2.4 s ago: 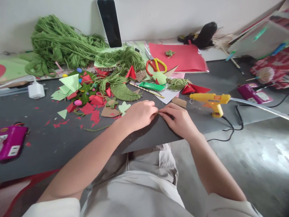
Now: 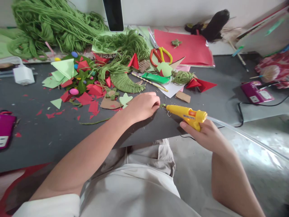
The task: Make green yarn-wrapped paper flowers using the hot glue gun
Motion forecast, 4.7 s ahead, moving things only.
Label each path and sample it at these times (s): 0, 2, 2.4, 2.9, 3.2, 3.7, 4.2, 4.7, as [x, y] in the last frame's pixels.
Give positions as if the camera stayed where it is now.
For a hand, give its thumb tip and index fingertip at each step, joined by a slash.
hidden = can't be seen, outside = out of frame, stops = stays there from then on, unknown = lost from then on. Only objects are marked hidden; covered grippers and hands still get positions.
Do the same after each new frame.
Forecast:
yellow hot glue gun: [189, 115] hidden [234, 95] [234, 96] [232, 97] stops
small green yarn petal: [163, 105] [161, 106] [161, 105] [160, 105] [161, 100] [150, 86] [144, 85] [140, 88]
left hand: [156, 106]/[156, 109] [156, 105]/[155, 110] [155, 105]/[155, 109] [150, 104]/[153, 108] [151, 100]/[153, 104] [143, 90]/[144, 94] [144, 91]/[141, 93] [142, 94]/[128, 94]

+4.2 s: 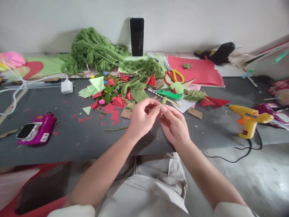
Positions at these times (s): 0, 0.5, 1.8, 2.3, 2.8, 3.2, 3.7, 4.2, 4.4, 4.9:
green yarn-wrapped flower: [130, 105] hidden [132, 106] [132, 105] [131, 102] [135, 100] [136, 102] stops
left hand: [164, 106]/[160, 107] [163, 108]/[149, 107] [128, 110]/[129, 104] [129, 110]/[129, 104] [129, 107]/[128, 98] [133, 107]/[134, 96] [135, 107]/[133, 100] [122, 97]/[124, 94] [131, 98]/[134, 96] [135, 101]/[135, 100]
right hand: [162, 108]/[162, 108] [160, 109]/[159, 110] [141, 105]/[142, 108] [141, 105]/[141, 109] [142, 103]/[142, 106] [142, 102]/[140, 103] [143, 101]/[142, 103] [142, 101]/[143, 101] [141, 102]/[142, 101] [141, 104]/[142, 105]

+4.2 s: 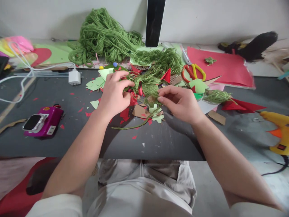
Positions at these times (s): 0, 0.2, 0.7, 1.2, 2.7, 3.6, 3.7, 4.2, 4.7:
left hand: [134, 92]/[136, 89] [146, 95]/[148, 91] [151, 98]/[149, 96] [151, 100]/[148, 100] [153, 102]/[149, 100] stops
right hand: [158, 99]/[159, 98] [157, 100]/[158, 99] [157, 102]/[158, 103] [158, 105]/[157, 105] [159, 98]/[161, 100] [158, 99]/[161, 101] [158, 99]/[161, 101] [159, 98]/[162, 100] [158, 96]/[162, 100]

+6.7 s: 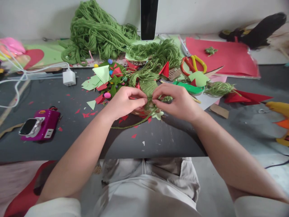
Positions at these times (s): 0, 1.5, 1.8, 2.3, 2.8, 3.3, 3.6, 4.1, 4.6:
green yarn-wrapped flower: [149, 102] [149, 100] [149, 98] [149, 97] [149, 94] [147, 90] [146, 91] [138, 70] [126, 68]
left hand: [148, 102]/[147, 101] [149, 102]/[147, 103] [147, 97]/[145, 98] [148, 96]/[146, 97] [144, 91]/[142, 93] [142, 91]/[141, 93] [144, 91]/[145, 93] [131, 76]/[133, 79] [123, 71]/[125, 79]
right hand: [156, 102]/[155, 104] [151, 100]/[152, 96] [154, 97]/[154, 97] [151, 97]/[153, 97] [154, 96]/[156, 93] [153, 89]/[156, 94] [143, 100]/[153, 98] [149, 100]/[147, 95] [143, 103]/[146, 109]

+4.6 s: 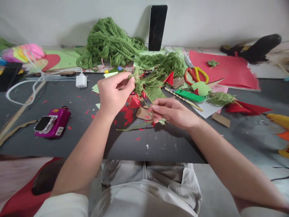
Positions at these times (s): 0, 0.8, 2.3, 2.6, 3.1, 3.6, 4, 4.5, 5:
green yarn-wrapped flower: [136, 76] [144, 85] [157, 103] [156, 104] [157, 105] [155, 101] [156, 103] [157, 106] [156, 102]
loose green yarn strand: [135, 128] [197, 117] hidden hidden hidden hidden hidden hidden hidden
left hand: [134, 79]/[135, 85] [141, 88]/[140, 89] [158, 103]/[155, 102] [158, 106]/[155, 102] [160, 103]/[156, 103] [155, 101]/[153, 95] [158, 105]/[154, 98] [160, 106]/[155, 102] [154, 103]/[152, 97]
right hand: [151, 107]/[152, 113] [179, 94]/[187, 104] [162, 102]/[161, 103] [160, 103]/[159, 104] [160, 104]/[156, 105] [160, 102]/[158, 102] [161, 102]/[158, 104] [162, 106]/[155, 107] [162, 102]/[160, 103]

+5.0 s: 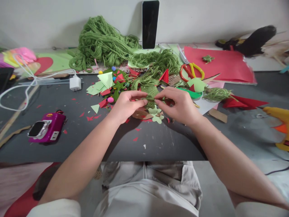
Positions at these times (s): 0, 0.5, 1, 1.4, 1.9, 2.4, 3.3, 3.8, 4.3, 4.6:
left hand: [150, 102]/[148, 96] [154, 108]/[148, 101] [154, 105]/[152, 101] [152, 105]/[148, 101] [155, 104]/[152, 99] [149, 101]/[148, 94] [149, 101]/[148, 93] [152, 104]/[148, 95] [150, 102]/[147, 95] [149, 100]/[144, 94]

